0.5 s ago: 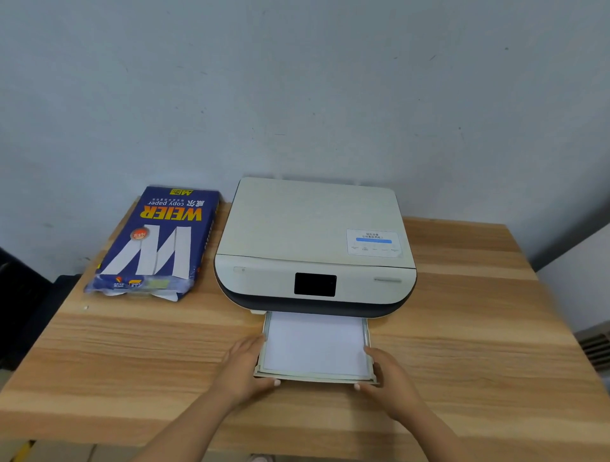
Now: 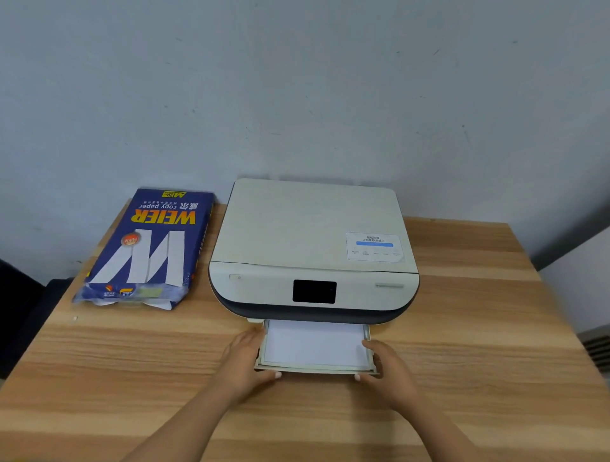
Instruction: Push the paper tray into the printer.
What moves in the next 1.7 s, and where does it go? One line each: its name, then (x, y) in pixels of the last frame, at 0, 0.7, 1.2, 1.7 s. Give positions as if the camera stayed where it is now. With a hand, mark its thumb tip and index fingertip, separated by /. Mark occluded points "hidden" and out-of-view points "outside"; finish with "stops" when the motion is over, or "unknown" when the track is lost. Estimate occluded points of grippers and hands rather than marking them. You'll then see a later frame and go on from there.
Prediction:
printer paper tray with white paper: (316, 347) (315, 342) (314, 336) (313, 328)
left hand: (282, 371)/(270, 323) (280, 397)/(277, 354) (285, 383)/(278, 340) (283, 363)/(278, 327)
right hand: (356, 376)/(362, 341) (352, 411)/(345, 374) (344, 377)/(349, 340) (345, 365)/(347, 331)

